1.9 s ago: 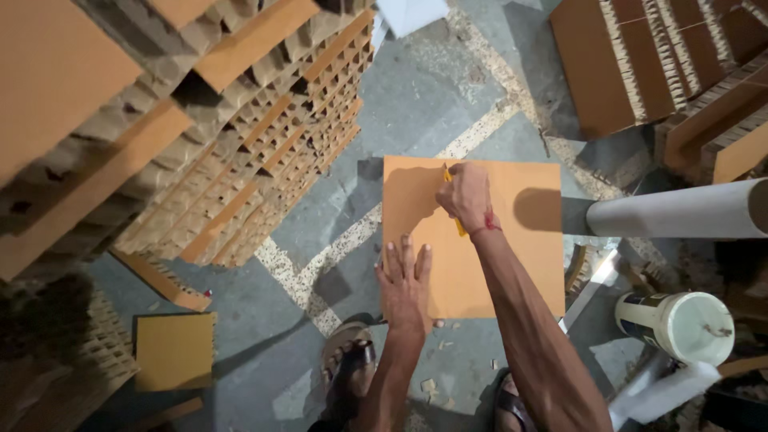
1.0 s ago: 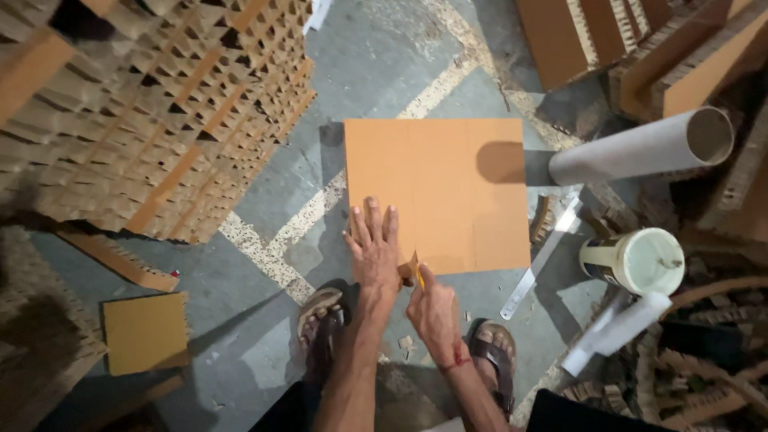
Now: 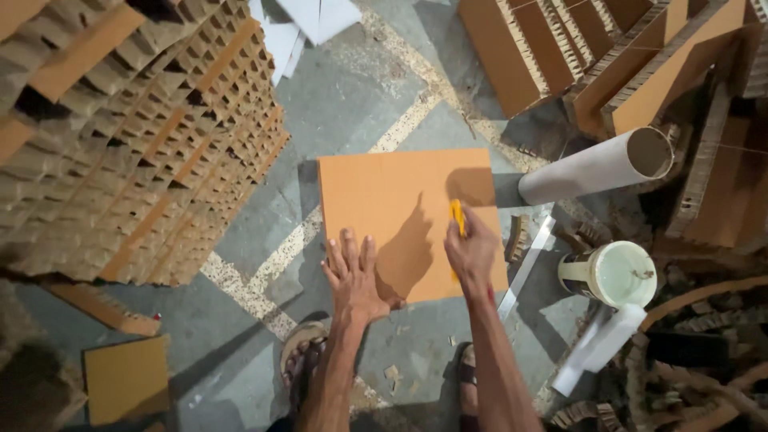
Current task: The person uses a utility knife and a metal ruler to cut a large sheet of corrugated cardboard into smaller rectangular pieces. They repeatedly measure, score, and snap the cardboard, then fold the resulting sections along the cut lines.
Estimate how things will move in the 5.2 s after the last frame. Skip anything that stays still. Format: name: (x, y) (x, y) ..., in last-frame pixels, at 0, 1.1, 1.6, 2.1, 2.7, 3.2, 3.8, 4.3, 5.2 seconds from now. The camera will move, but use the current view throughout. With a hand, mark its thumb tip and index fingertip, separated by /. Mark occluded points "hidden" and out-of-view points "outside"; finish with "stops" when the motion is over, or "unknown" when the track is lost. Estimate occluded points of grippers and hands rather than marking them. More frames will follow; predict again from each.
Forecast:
yellow utility knife: (458, 234) (446, 189) (448, 195) (451, 261) (457, 321) (451, 339) (514, 340) (506, 335) (438, 350)
metal ruler: (526, 270) (526, 270) (526, 270) (526, 270) (526, 270) (526, 270) (526, 278) (526, 269) (405, 245)
left hand: (403, 304)/(365, 234) (415, 302)/(364, 242) (428, 311)/(425, 247) (427, 311)/(423, 246) (428, 310)/(427, 250) (428, 312)/(426, 251) (429, 313)/(425, 251) (430, 313)/(425, 250) (388, 276)/(369, 223)
right hand: (452, 220)/(462, 204) (440, 175)/(440, 163) (444, 182)/(443, 170) (447, 259)/(450, 245) (454, 320)/(456, 302) (447, 332)/(453, 314) (503, 327)/(514, 334) (500, 318)/(510, 328) (424, 318)/(431, 321)

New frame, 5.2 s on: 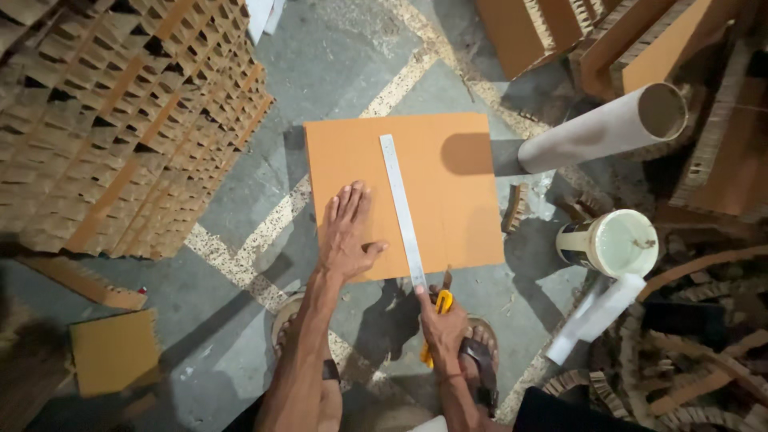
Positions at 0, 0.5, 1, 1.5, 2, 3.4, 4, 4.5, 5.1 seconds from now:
yellow utility knife: (437, 320) (421, 308) (431, 303) (433, 302) (433, 303) (435, 296) stops
metal ruler: (403, 214) (402, 198) (399, 194) (393, 195) (393, 196) (386, 191) stops
left hand: (386, 245)/(365, 190) (387, 245)/(337, 198) (402, 228)/(392, 181) (397, 223)/(389, 180) stops
right hand: (423, 289)/(430, 291) (408, 274)/(410, 283) (413, 271)/(417, 282) (418, 273)/(420, 278) (418, 273)/(421, 278) (419, 269)/(425, 273) stops

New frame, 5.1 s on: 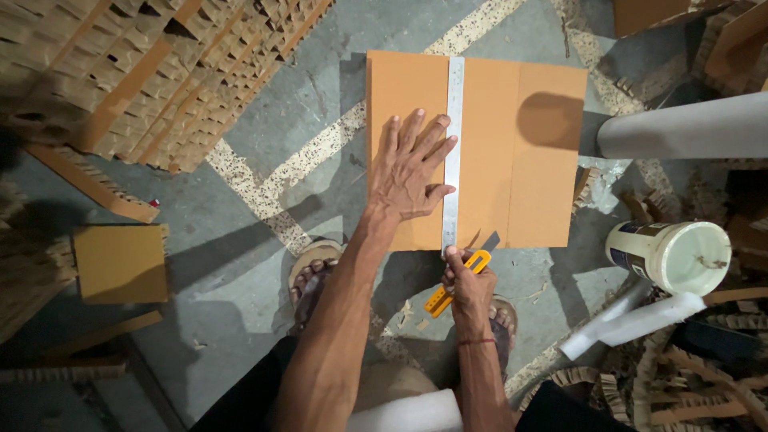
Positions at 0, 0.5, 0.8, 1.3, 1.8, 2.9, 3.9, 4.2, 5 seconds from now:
yellow utility knife: (460, 281) (458, 282) (457, 282) (458, 282) (455, 283) (452, 286) (450, 285) (448, 285) (481, 122)
left hand: (451, 192)/(454, 138) (450, 192)/(453, 137) (450, 192)/(452, 137) (449, 192)/(451, 138) (447, 190)/(448, 126) (433, 192)/(452, 104) (443, 204)/(453, 109) stops
right hand: (451, 250)/(457, 254) (450, 249)/(455, 253) (449, 250)/(454, 255) (449, 250)/(454, 253) (448, 251)/(450, 255) (445, 252)/(445, 256) (441, 252)/(443, 258) (441, 251)/(442, 257) (472, 114)/(490, 97)

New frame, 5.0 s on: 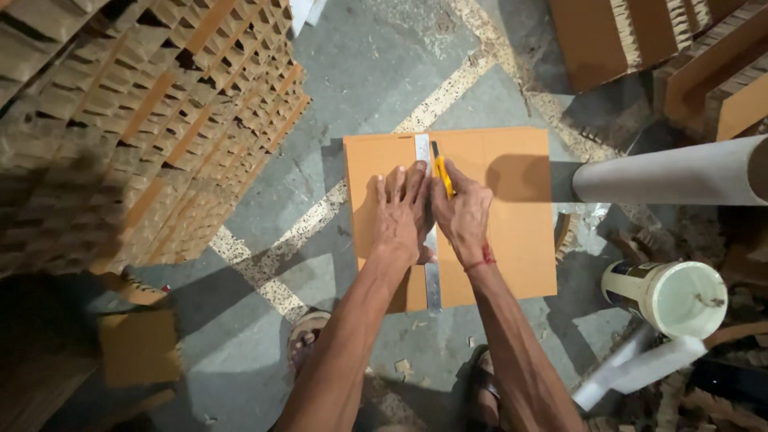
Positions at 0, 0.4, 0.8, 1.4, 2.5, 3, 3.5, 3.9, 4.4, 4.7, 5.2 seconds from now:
yellow utility knife: (446, 184) (446, 175) (443, 174) (450, 222) (460, 323) (460, 352) (500, 364) (458, 336) (521, 338) (524, 335) (456, 172)
metal ruler: (428, 224) (429, 219) (430, 220) (430, 218) (429, 221) (428, 225) (426, 234) (434, 236) (519, 227) (528, 226) (533, 216)
left hand: (426, 260)/(425, 174) (431, 260)/(427, 171) (431, 260)/(424, 173) (422, 258)/(424, 177) (432, 267)/(422, 178) (431, 271)/(422, 183) (429, 275)/(420, 188) (434, 274)/(428, 184) (399, 255)/(339, 223) (415, 274)/(405, 223) (437, 316)/(431, 233)
right hand: (436, 179)/(451, 161) (436, 170)/(443, 155) (435, 161)/(440, 146) (443, 217)/(442, 199) (456, 320)/(453, 300) (458, 347)/(455, 327) (480, 347)/(488, 339) (435, 318)/(451, 323) (512, 307)/(523, 308) (523, 311)/(536, 306) (448, 165)/(455, 149)

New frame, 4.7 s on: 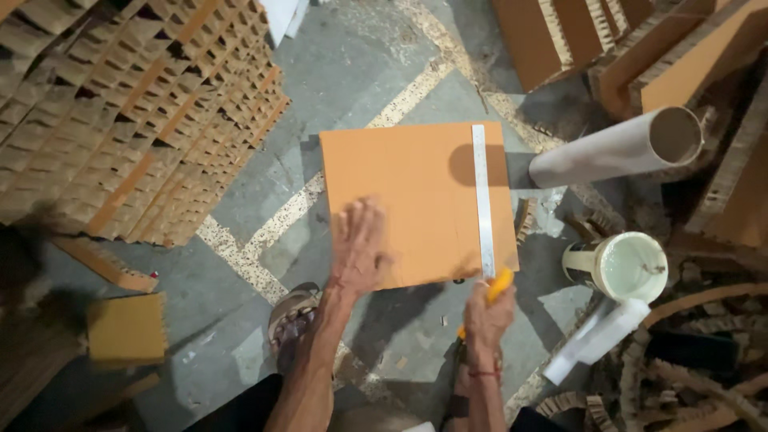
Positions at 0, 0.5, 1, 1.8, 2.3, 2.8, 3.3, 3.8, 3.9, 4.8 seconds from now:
yellow utility knife: (487, 300) (416, 157) (411, 149) (427, 279) (426, 312) (427, 199) (401, 156) (407, 169) (410, 192) (420, 333)
orange-brown scored cardboard sheet: (419, 205) (423, 194) (421, 194) (417, 203) (418, 203) (420, 196) (419, 190) (418, 190) (418, 192) (421, 208)
left hand: (389, 255)/(375, 206) (409, 287)/(398, 212) (408, 283)/(398, 215) (400, 269)/(395, 219) (404, 283)/(388, 221) (404, 274)/(389, 212) (406, 274)/(390, 207) (404, 276)/(389, 208) (404, 281)/(391, 211) (395, 311)/(390, 222)
right hand: (485, 277)/(496, 273) (408, 151)/(415, 138) (404, 147)/(406, 134) (425, 277)/(423, 262) (420, 315)/(425, 297) (418, 194)/(429, 175) (392, 149)/(397, 129) (398, 159)/(397, 149) (397, 178)/(398, 167) (413, 331)/(420, 314)

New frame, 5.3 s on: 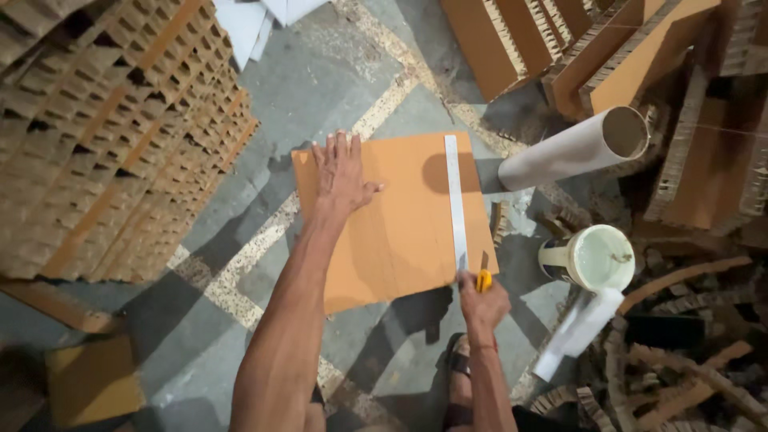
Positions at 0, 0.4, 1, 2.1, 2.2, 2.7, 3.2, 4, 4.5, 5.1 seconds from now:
yellow utility knife: (484, 288) (426, 323) (513, 297) (436, 290) (426, 283) (498, 241) (455, 267) (404, 283) (415, 264) (381, 171)
metal ruler: (456, 209) (443, 225) (543, 143) (389, 201) (380, 200) (373, 202) (373, 202) (384, 202) (392, 196) (390, 188)
orange-brown scored cardboard sheet: (395, 220) (395, 216) (413, 218) (403, 205) (404, 207) (397, 208) (399, 220) (403, 212) (403, 212) (400, 201)
left hand: (383, 187)/(353, 135) (379, 165)/(352, 141) (389, 276)/(382, 275) (350, 271)/(317, 238) (352, 273)/(315, 236) (374, 303)/(352, 244) (372, 313)/(343, 241) (385, 256)/(381, 217) (384, 255)/(373, 210) (385, 295)/(364, 220)
right hand: (464, 273)/(476, 278) (427, 294)/(425, 299) (511, 263)/(507, 271) (427, 263)/(427, 267) (420, 253)/(422, 258) (475, 228)/(506, 224) (439, 259)/(448, 248) (390, 271)/(394, 257) (401, 248)/(420, 226) (373, 155)/(376, 139)

